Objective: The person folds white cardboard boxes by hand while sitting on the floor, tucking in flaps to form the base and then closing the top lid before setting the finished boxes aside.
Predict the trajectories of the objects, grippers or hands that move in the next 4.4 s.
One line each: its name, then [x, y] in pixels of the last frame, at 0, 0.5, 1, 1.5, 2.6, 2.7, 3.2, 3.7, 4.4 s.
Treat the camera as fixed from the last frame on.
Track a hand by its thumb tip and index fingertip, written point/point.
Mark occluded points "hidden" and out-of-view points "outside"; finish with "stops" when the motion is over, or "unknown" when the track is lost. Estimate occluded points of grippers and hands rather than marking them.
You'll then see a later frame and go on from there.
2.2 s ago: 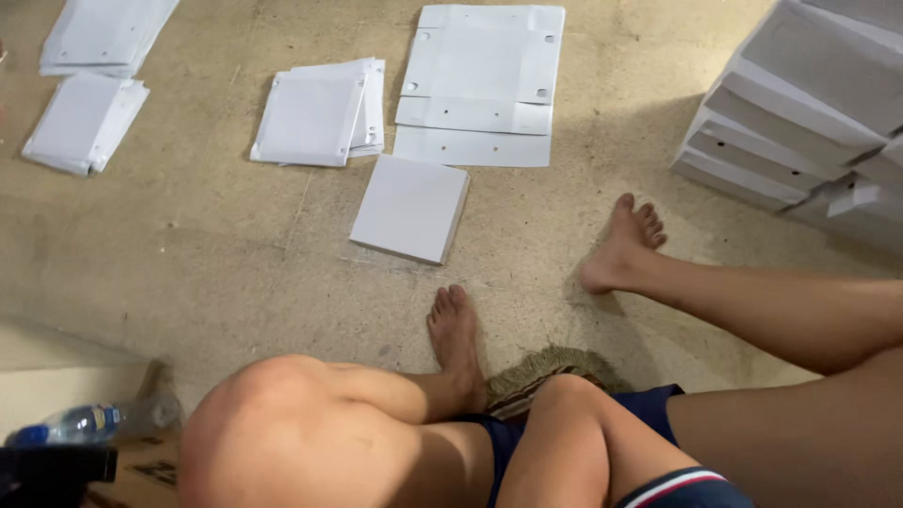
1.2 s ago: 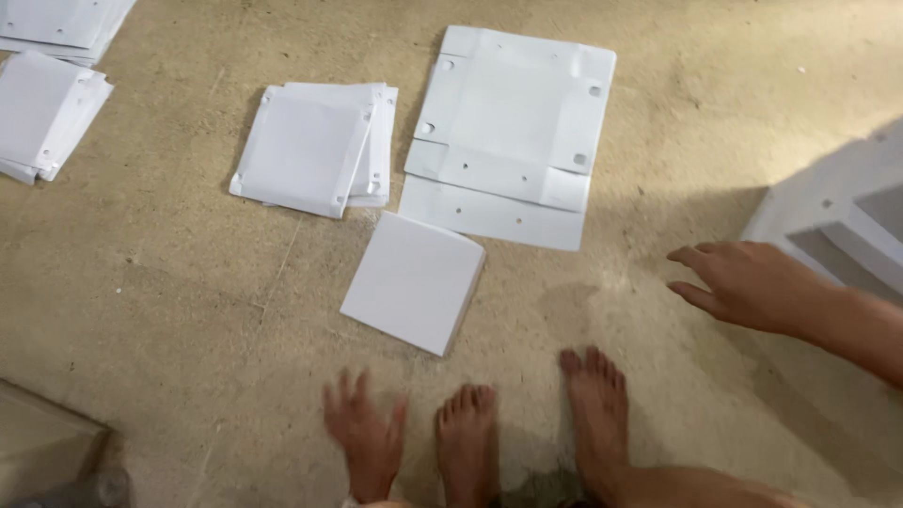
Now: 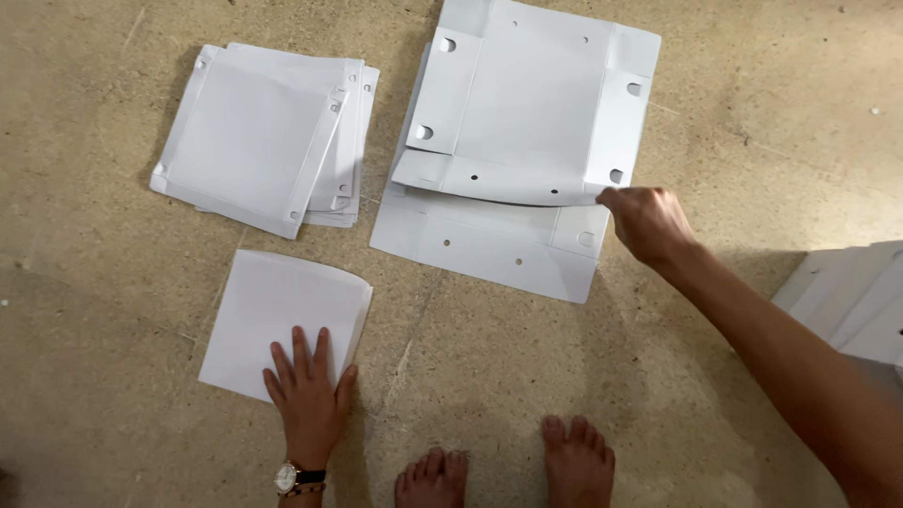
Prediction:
white square box lid: [286, 327] [258, 342] [251, 353] stops
white cardboard box base with grey inside: [529, 110] [537, 93] [695, 280] [558, 370] [501, 271] [504, 268] [498, 259] [498, 257] [512, 286]
left hand: [354, 369]/[322, 332] [327, 388]/[290, 353] [418, 460]/[328, 383] [416, 503]/[460, 429] [404, 398]/[363, 360] [401, 395]/[363, 357] [436, 420]/[401, 385] [437, 399]/[443, 388] [458, 419]/[445, 452]
right hand: [622, 197]/[602, 199] [630, 141]/[630, 164] outside [582, 221]/[593, 225] [606, 373]/[619, 355] [613, 360]/[621, 346] [578, 373]/[582, 357] [598, 366]/[629, 349] [524, 441]/[594, 399]

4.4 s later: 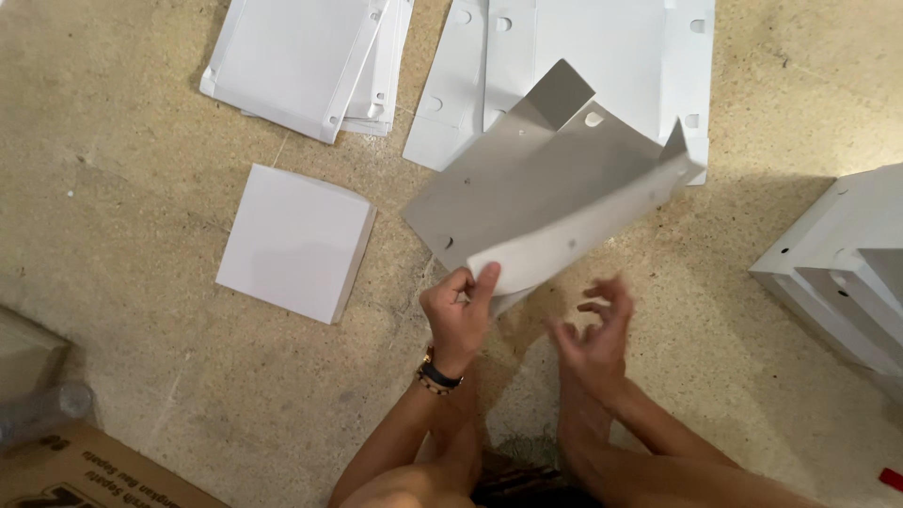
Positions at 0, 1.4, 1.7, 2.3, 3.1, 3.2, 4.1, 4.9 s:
white cardboard box base with grey inside: [543, 190] [495, 265] [486, 265] [485, 263] [475, 258] [473, 257] [471, 245] [470, 237]
left hand: [495, 267]/[479, 303] [531, 248]/[527, 224] [542, 260]/[540, 230] [543, 262]/[537, 233] [542, 264]/[546, 226] [543, 272]/[546, 229] [517, 342]/[531, 318] [532, 301]/[527, 302]
right hand: [549, 315]/[620, 272] [589, 244]/[589, 226] [569, 243]/[571, 238] [569, 245]/[570, 240] [543, 273]/[551, 235] [541, 274]/[551, 232] [562, 289]/[561, 280] [571, 269]/[571, 283]

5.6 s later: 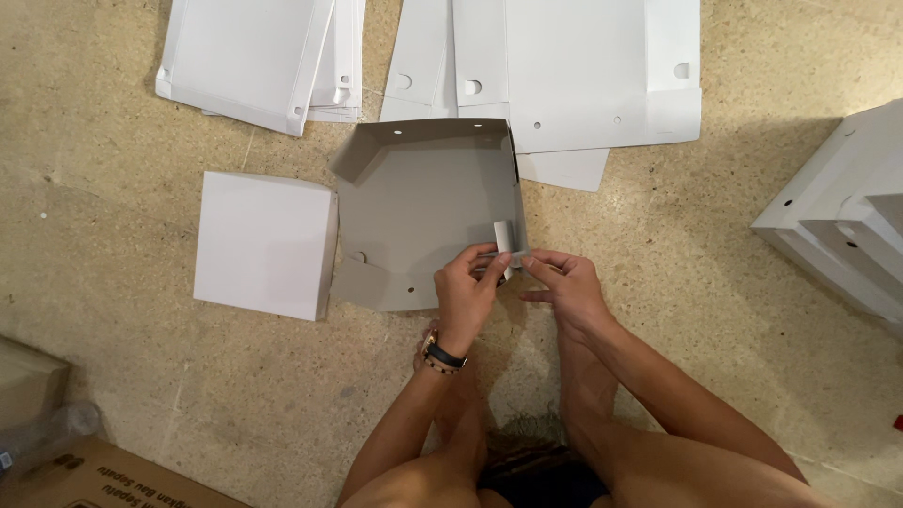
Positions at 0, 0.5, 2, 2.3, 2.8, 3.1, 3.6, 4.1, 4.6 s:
white cardboard box base with grey inside: [427, 212] [426, 211] [426, 213] [427, 213] [428, 215] [427, 216] [422, 221] [428, 224] [491, 192]
left hand: [503, 251]/[497, 246] [505, 254]/[498, 248] [501, 251]/[497, 248] [501, 252]/[496, 249] [506, 252]/[502, 247] [508, 255]/[501, 249] [513, 257]/[505, 247] [509, 252]/[525, 237] [488, 323]/[479, 265]
right hand: [521, 262]/[521, 255] [518, 259]/[518, 256] [522, 257]/[520, 255] [521, 256]/[519, 255] [519, 257]/[520, 257] [518, 260]/[518, 258] [515, 263]/[512, 259] [527, 260]/[532, 245] [599, 192]/[628, 179]

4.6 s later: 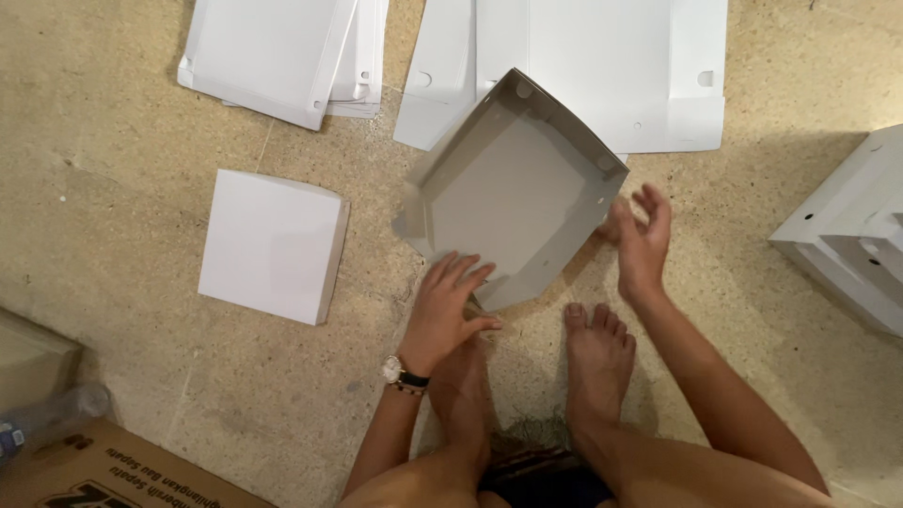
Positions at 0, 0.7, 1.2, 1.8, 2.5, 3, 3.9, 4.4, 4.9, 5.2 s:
white cardboard box base with grey inside: [511, 195] [526, 165] [498, 165] [495, 167] [500, 170] [500, 179] [522, 149] [516, 149] stops
left hand: [501, 326]/[495, 267] [531, 252]/[543, 253] [522, 234]/[532, 209] [541, 253]/[551, 235] [546, 262]/[565, 234] [553, 273]/[583, 243] [546, 268]/[540, 229] [533, 232]/[519, 228] [536, 212]/[526, 224] [540, 215]/[528, 226]
right hand: [620, 199]/[650, 187] [536, 311]/[548, 290] [597, 260]/[591, 248] [573, 256]/[568, 252] [564, 258]/[568, 244] [569, 268]/[580, 243] [567, 218]/[569, 219] [543, 246]/[546, 244] stops

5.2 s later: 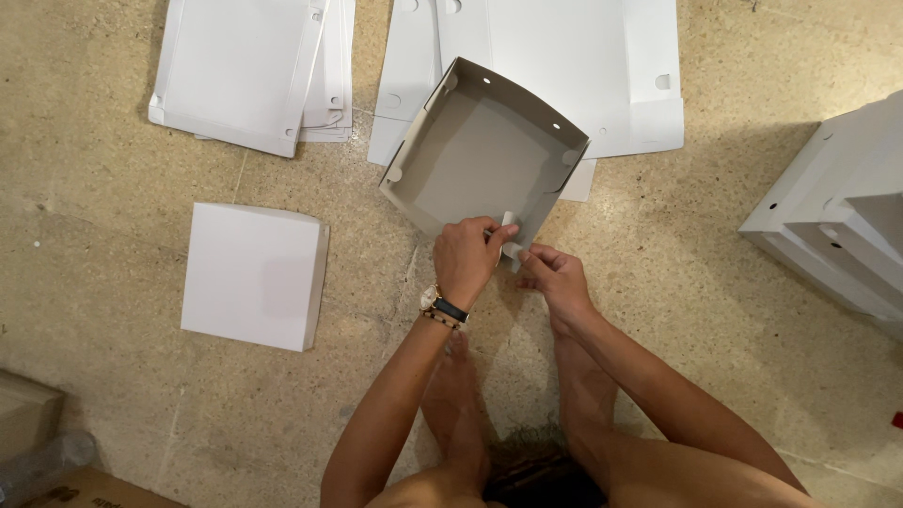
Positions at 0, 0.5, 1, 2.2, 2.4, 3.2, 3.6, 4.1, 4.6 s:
white square box lid: [255, 275] [255, 275] [255, 275] [255, 275] [255, 275] [255, 275] [253, 274] [281, 278] [381, 279]
white cardboard box base with grey inside: [483, 159] [483, 160] [479, 156] [467, 172] [462, 175] [468, 186] [495, 197] stops
left hand: [512, 224]/[502, 236] [514, 223]/[503, 241] [510, 242]/[508, 233] [514, 254]/[512, 248] [512, 260]/[511, 255] [345, 325]/[254, 298] [240, 299]/[170, 313] [242, 316]/[200, 333] [263, 321]/[227, 283]
right hand: [520, 254]/[517, 250] [521, 256]/[518, 250] [524, 248]/[520, 242] [522, 267]/[518, 259] [516, 288]/[506, 265] [530, 262]/[542, 219] [579, 232]/[582, 206] [583, 230]/[586, 198] [541, 280]/[539, 209]

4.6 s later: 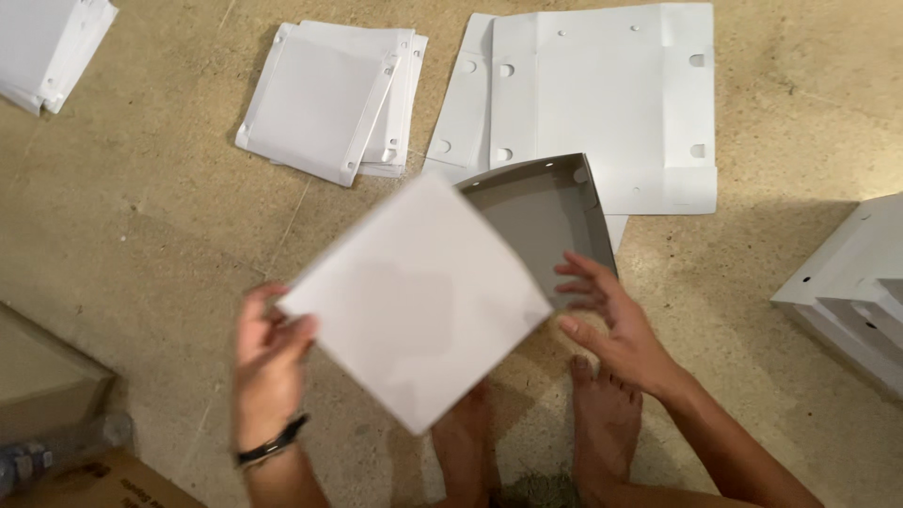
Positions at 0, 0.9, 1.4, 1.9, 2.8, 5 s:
white square box lid: [416, 302] [532, 233] [528, 238] [533, 245] [523, 243] hidden
white cardboard box base with grey inside: [536, 226] [536, 226] [525, 254] [531, 258] [519, 255] hidden
left hand: [310, 325]/[285, 288] [465, 215]/[439, 189] [455, 233]/[423, 217] [479, 314]/[465, 309] [498, 271]/[449, 220] [467, 324]/[461, 302]
right hand: [563, 318]/[567, 254] [597, 265]/[614, 240] [593, 269]/[612, 258] [611, 290]/[612, 297] [571, 255]/[618, 202] [664, 180]/[723, 160]

